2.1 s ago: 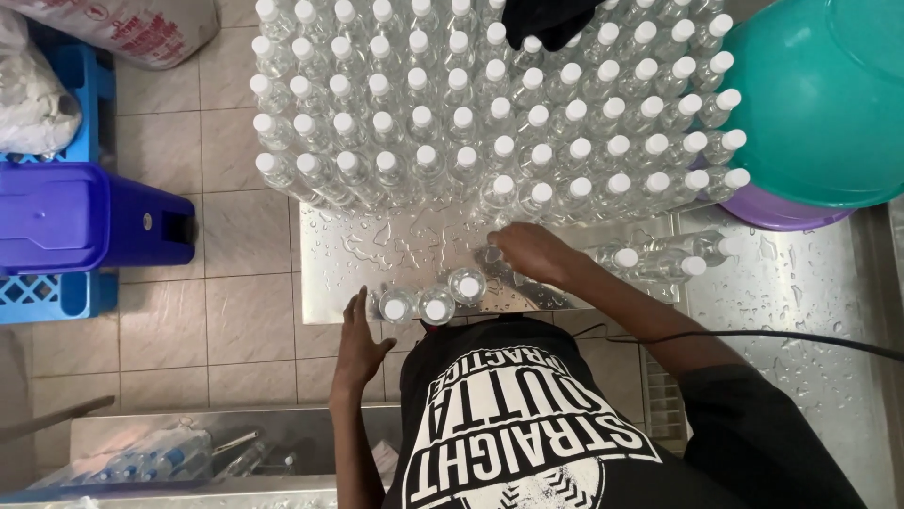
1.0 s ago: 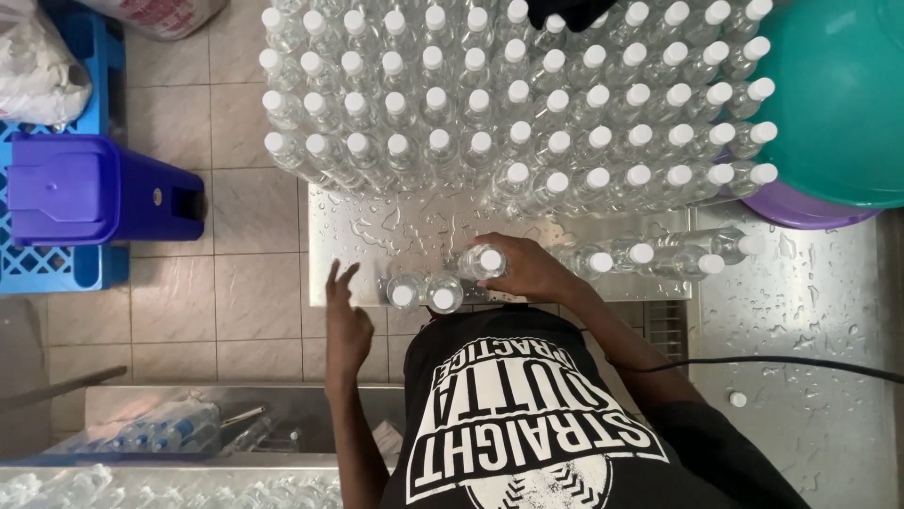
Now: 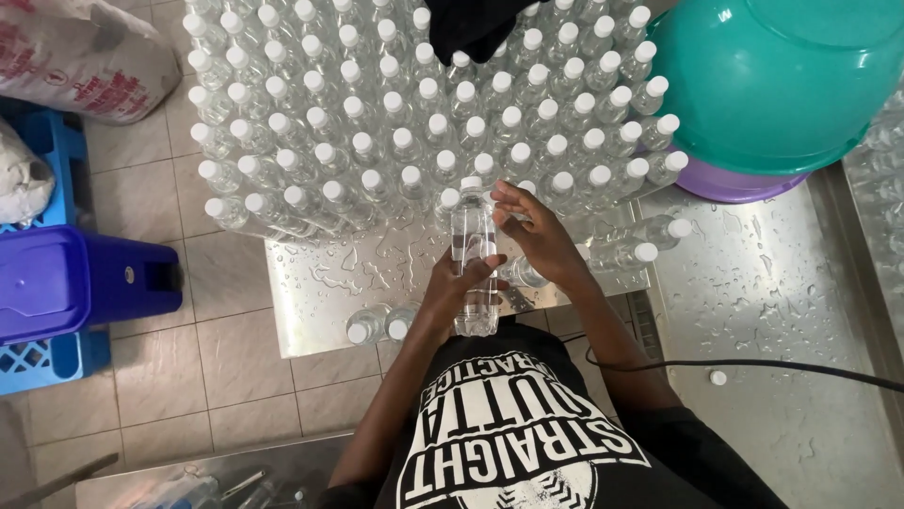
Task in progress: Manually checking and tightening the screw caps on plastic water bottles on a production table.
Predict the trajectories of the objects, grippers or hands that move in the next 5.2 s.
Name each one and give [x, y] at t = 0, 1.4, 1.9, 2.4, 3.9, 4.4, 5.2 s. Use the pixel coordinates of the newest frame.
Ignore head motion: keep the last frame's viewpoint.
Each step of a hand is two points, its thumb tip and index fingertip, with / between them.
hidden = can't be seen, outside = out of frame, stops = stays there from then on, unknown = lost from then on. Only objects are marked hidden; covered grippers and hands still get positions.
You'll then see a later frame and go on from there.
clear water bottle with white cap: [475, 260] [493, 280] [494, 266] [492, 291] [493, 271] [459, 266] [399, 236]
left hand: [494, 257]/[481, 243] [513, 298]/[492, 261] [520, 298]/[484, 252] [494, 302]/[518, 285] [505, 305]/[471, 258] [445, 277]/[450, 232] [335, 353]/[305, 301]
right hand: [494, 215]/[498, 183] [525, 189]/[499, 173] [516, 191]/[502, 181] [536, 198]/[506, 183] [530, 210]/[516, 200] [512, 201]/[501, 191] [391, 237]/[392, 212]

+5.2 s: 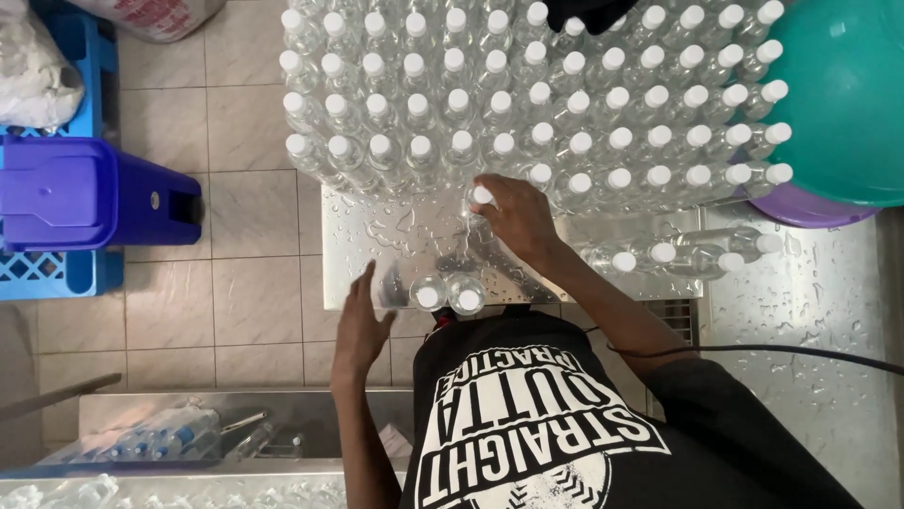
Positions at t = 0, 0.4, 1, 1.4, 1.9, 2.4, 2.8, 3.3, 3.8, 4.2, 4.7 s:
clear water bottle with white cap: [477, 206] [491, 202] [502, 203] stops
clear water bottle with white cap: [428, 293] [427, 293] [401, 267] [560, 271] [581, 272] [595, 271] [595, 276] [593, 276] [587, 260] [579, 277] [587, 274]
left hand: [397, 315]/[373, 258] [447, 306]/[420, 256] [449, 302]/[417, 252] [570, 280]/[577, 274] [603, 265]/[593, 260] [609, 281]/[609, 269] [606, 293]/[606, 273] [603, 287]/[603, 276] [611, 292]/[566, 245] [594, 296]/[576, 265] [610, 291]/[605, 279]
right hand: [471, 206]/[475, 181] [485, 201]/[494, 173] [582, 201]/[578, 184] [622, 187]/[591, 172] [628, 187]/[592, 175] [644, 183]/[609, 166] [641, 191]/[616, 164] [658, 190]/[615, 166] [619, 199]/[613, 177] [637, 199]/[618, 178] [658, 196]/[625, 166]

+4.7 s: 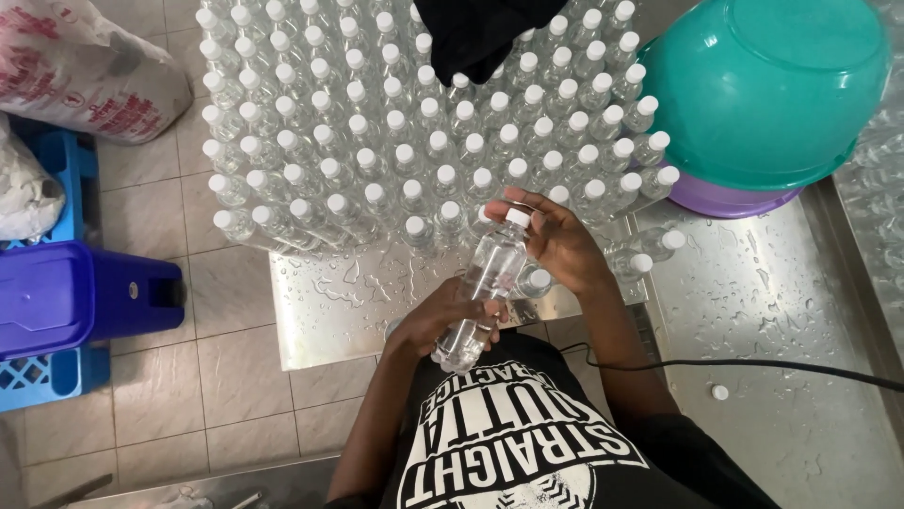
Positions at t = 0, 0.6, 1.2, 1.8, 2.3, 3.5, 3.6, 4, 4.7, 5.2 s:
clear water bottle with white cap: [483, 293] [492, 302] [499, 312] [509, 262] [485, 262] [367, 247] [369, 244] [381, 245] stops
clear water bottle with white cap: [395, 329] [395, 329] [395, 329] [395, 329] [395, 329] [395, 329] [395, 329] [401, 334] [381, 295] [468, 269]
left hand: [495, 305]/[505, 294] [489, 310]/[523, 301] [487, 314]/[530, 320] [516, 295]/[481, 256] [484, 261]/[485, 229] [353, 358]/[316, 319] [383, 367]/[350, 323] [429, 351]/[389, 303] [404, 310]/[404, 282] [466, 275]/[491, 269]
right hand: [535, 212]/[511, 190] [553, 213]/[518, 192] [561, 230]/[546, 218] [548, 208]/[536, 200] [543, 210]/[537, 202] [364, 241]/[365, 220] [368, 241]/[367, 218] [383, 246]/[372, 234] [433, 234]/[432, 212] [494, 192]/[464, 195]

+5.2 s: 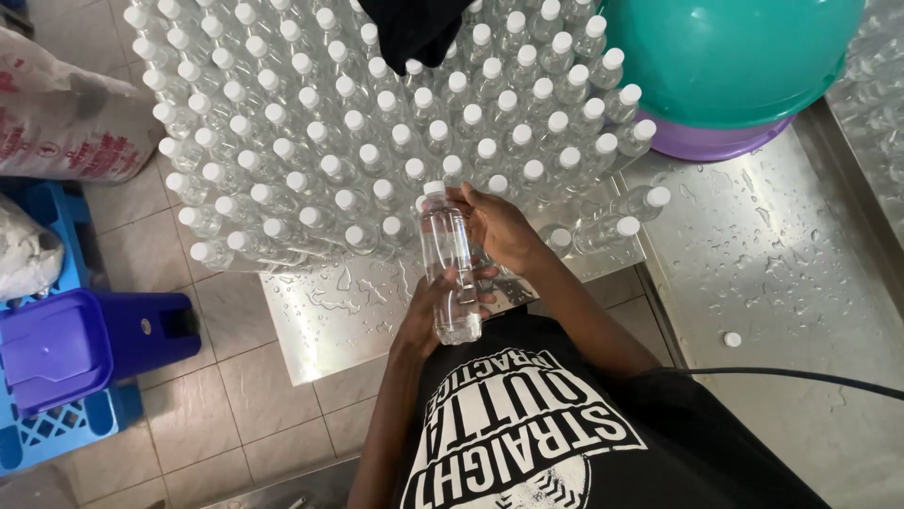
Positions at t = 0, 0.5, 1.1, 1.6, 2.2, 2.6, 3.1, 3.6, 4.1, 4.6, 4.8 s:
clear water bottle with white cap: [449, 266] [471, 269] [451, 272] [473, 265] [514, 303] [481, 307] [481, 293] [477, 282] [479, 295] [484, 296] [501, 313]
left hand: [448, 272]/[476, 260] [480, 281]/[494, 263] [480, 311]/[472, 276] [491, 313]/[491, 273] [495, 356]/[532, 317] [464, 346]/[514, 312] [474, 329]/[509, 299] [500, 314]/[486, 278] [476, 314]/[508, 300] [457, 318]/[517, 312] [462, 337]/[556, 325]
right hand: [464, 182]/[436, 189] [477, 173]/[448, 173] [511, 202]/[495, 176] [786, 296]/[827, 302] [574, 252]/[552, 224] [523, 257]/[500, 217] [532, 222]/[493, 190] [516, 210]/[503, 182] [525, 213]/[507, 194] [548, 211]/[500, 182] [566, 237]/[529, 211]

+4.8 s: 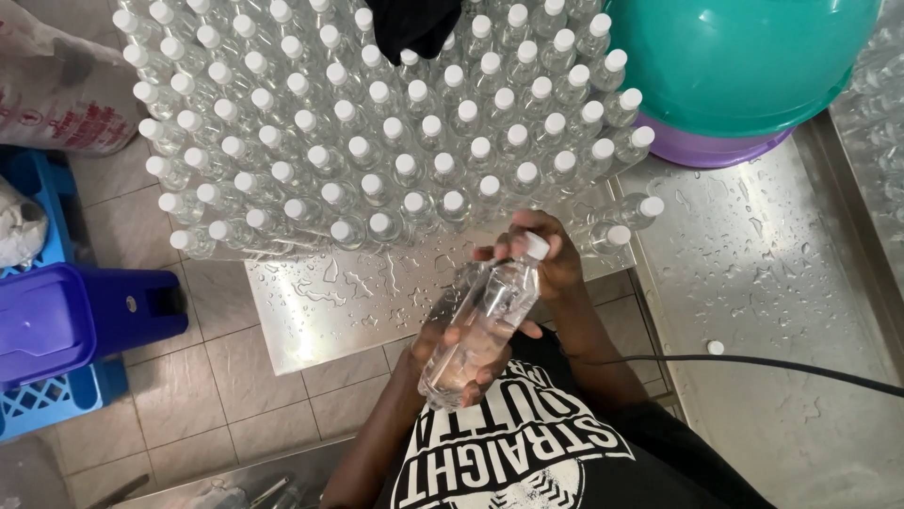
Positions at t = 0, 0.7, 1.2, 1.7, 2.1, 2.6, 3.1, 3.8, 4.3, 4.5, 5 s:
clear water bottle with white cap: [483, 322] [473, 277] [380, 298] [319, 300] [298, 292] [308, 259] stops
clear water bottle with white cap: [507, 262] [507, 262] [507, 262] [507, 262] [507, 262] [507, 262] [507, 262] [501, 267] [463, 296] [451, 283] [432, 284]
left hand: [443, 343]/[539, 334] [501, 308]/[469, 246] [389, 312]/[381, 263] [378, 312]/[329, 270] [349, 291]/[315, 272] [348, 264]/[309, 254] [347, 262]/[305, 253] [411, 296]/[379, 279] [477, 356]/[460, 266] [469, 328]/[458, 279] [455, 308]/[447, 288]
right hand: [555, 244]/[518, 216] [527, 206]/[514, 198] [444, 211]/[434, 202] [354, 272]/[364, 236] [300, 295]/[290, 275] [437, 251]/[430, 230] [719, 279]/[776, 251] [491, 273]/[510, 251] [461, 297]/[459, 274] [447, 246]/[446, 224] [449, 204]/[426, 195]

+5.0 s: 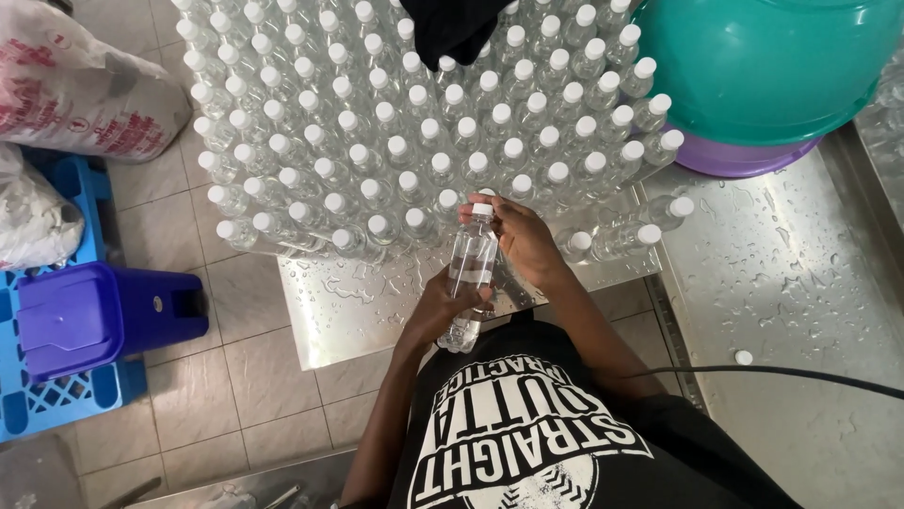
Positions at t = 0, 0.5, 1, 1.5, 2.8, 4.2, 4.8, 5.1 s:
clear water bottle with white cap: [469, 277] [474, 270] [485, 265] [501, 259] [521, 268] [508, 275] [509, 288] [510, 299]
left hand: [498, 294]/[487, 277] [492, 287]/[486, 263] [507, 298]/[493, 258] [522, 302]/[510, 250] [537, 305]/[516, 252] [530, 314]/[508, 267] [514, 313]/[530, 293] [499, 321]/[532, 301]
right hand: [494, 195]/[469, 188] [500, 192]/[475, 184] [519, 199]/[497, 190] [804, 271]/[814, 272] [549, 209]/[553, 190] [550, 210]/[539, 187] [561, 212]/[545, 199] [574, 219]/[543, 195]

